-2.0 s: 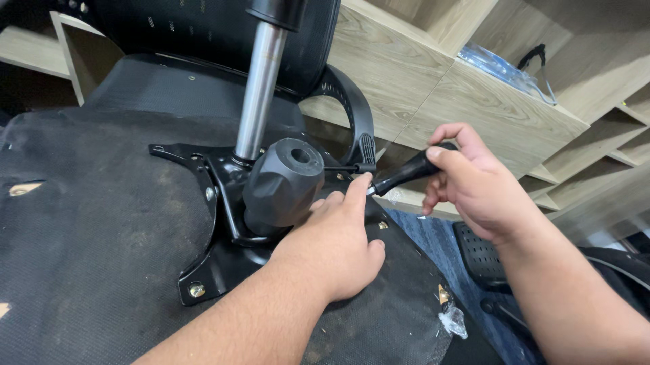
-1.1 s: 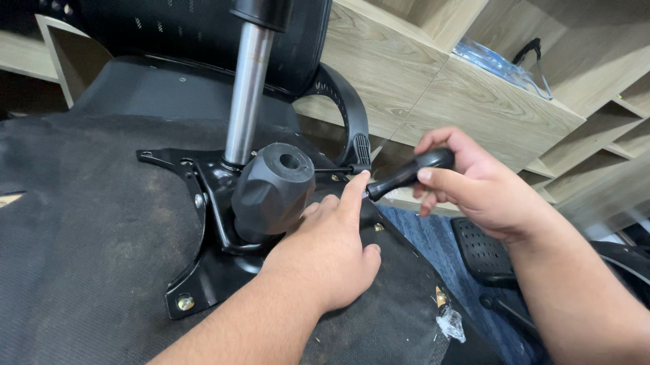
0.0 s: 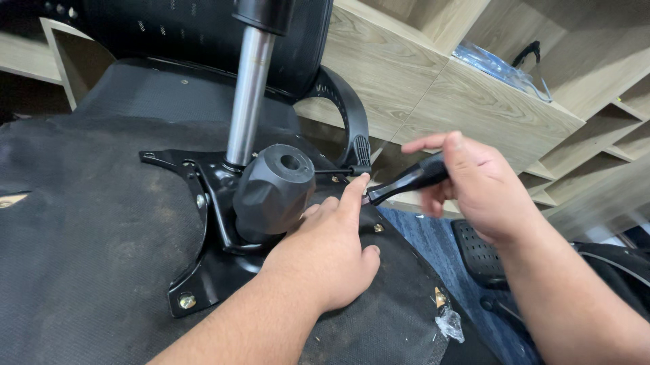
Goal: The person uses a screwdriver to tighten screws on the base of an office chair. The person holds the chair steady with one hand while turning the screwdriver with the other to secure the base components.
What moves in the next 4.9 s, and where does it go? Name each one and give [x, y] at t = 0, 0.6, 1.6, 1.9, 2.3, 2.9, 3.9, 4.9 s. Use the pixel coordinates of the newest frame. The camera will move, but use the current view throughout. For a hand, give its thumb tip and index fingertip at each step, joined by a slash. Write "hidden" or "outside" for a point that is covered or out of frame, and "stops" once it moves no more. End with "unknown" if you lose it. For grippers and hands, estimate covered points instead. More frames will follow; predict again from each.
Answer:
right hand: [439, 146]/[408, 149] [435, 171]/[421, 144] [432, 176]/[413, 148] [432, 182]/[419, 141] [426, 178]/[416, 148] [435, 180]/[424, 130] [430, 176]/[418, 154] [427, 170]/[419, 152]

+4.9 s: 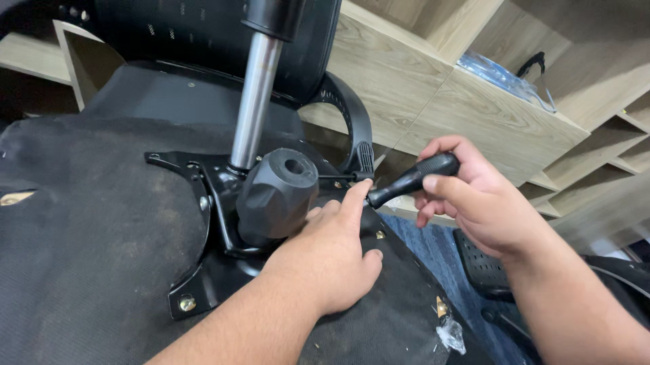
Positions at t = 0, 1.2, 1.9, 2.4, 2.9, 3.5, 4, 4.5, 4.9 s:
right hand: [432, 179]/[424, 160] [434, 158]/[415, 164] [432, 175]/[422, 154] [444, 172]/[429, 158] [433, 177]/[423, 158] [436, 179]/[427, 160] [437, 172]/[426, 167] [434, 159]/[422, 168] [430, 189]/[420, 166]

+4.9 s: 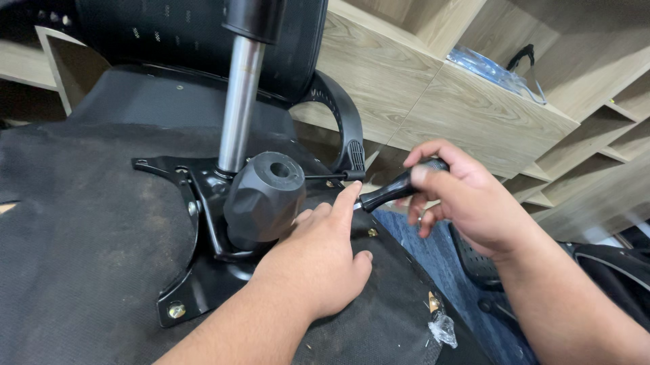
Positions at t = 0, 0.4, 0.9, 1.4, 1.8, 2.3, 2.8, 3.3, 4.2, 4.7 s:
black-handled screwdriver: [380, 196] [380, 196] [379, 201] [378, 206] [381, 211] [379, 214] [380, 212] [381, 214] [381, 211] [386, 211]
left hand: [364, 260]/[347, 183] [367, 261]/[348, 182] [366, 263]/[351, 183] [364, 266]/[352, 196] [364, 265]/[349, 212] [364, 263]/[347, 222] [364, 264]/[345, 227] [363, 267]/[346, 222] [368, 263]/[351, 213] [366, 265]/[352, 213]
right hand: [421, 187]/[411, 164] [426, 174]/[410, 166] [428, 169]/[408, 170] [430, 169]/[408, 173] [430, 195]/[417, 191] [425, 194]/[415, 192] [426, 190]/[413, 187] [429, 186]/[417, 190] [419, 191]/[418, 185] [427, 189]/[420, 182]

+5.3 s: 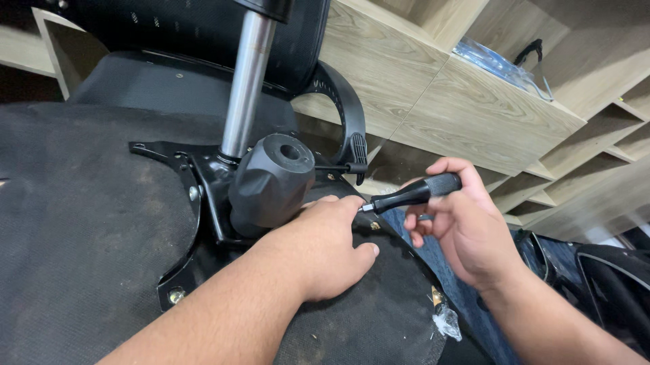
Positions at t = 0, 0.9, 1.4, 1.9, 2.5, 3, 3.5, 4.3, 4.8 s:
black-handled screwdriver: [390, 201] [389, 207] stops
left hand: [372, 253]/[352, 206] [371, 256]/[357, 216] [369, 258]/[350, 224] [368, 252]/[348, 228] [369, 254]/[349, 222] stops
right hand: [440, 192]/[435, 175] [447, 202]/[440, 184] [432, 205]/[420, 199] [435, 205]/[425, 193] [429, 192]/[415, 196] [430, 194]/[420, 194] [430, 204]/[426, 193] [426, 199]/[422, 194] [438, 212]/[431, 194]

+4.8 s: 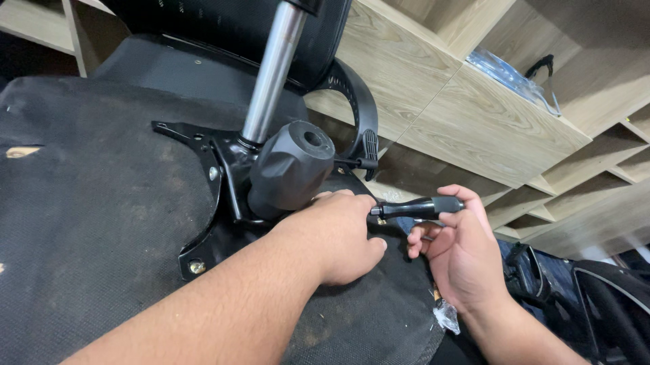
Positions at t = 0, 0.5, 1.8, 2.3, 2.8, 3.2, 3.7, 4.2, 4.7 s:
black-handled screwdriver: [397, 210] [398, 212] [487, 194] [480, 145] [457, 116] [447, 94] [448, 84] [443, 84] [446, 78]
left hand: [376, 247]/[362, 216] [379, 250]/[367, 212] [472, 238]/[477, 179] [312, 19]/[318, 49] [384, 125]/[350, 151] [350, 131]/[355, 132] [365, 125]/[354, 137] [361, 124]/[352, 132] [371, 119]/[348, 133]
right hand: [447, 214]/[441, 196] [453, 211]/[441, 199] [550, 213]/[559, 195] [585, 170]/[592, 147] [568, 123]/[592, 73] [570, 56]/[569, 23] [589, 61]/[604, 2] [565, 62]/[574, 2] [566, 55]/outside

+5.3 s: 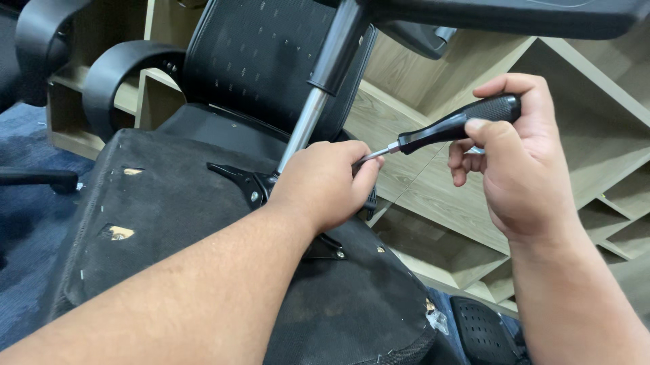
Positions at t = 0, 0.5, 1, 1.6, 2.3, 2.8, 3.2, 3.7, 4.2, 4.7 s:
right hand: [480, 120]/[487, 97] [467, 106]/[475, 82] [464, 106]/[473, 75] [462, 94]/[477, 83] [470, 107]/[477, 71] [473, 101]/[481, 75] [485, 112]/[485, 78] [466, 89]/[471, 80] [465, 85]/[474, 79] [478, 95]/[487, 69]

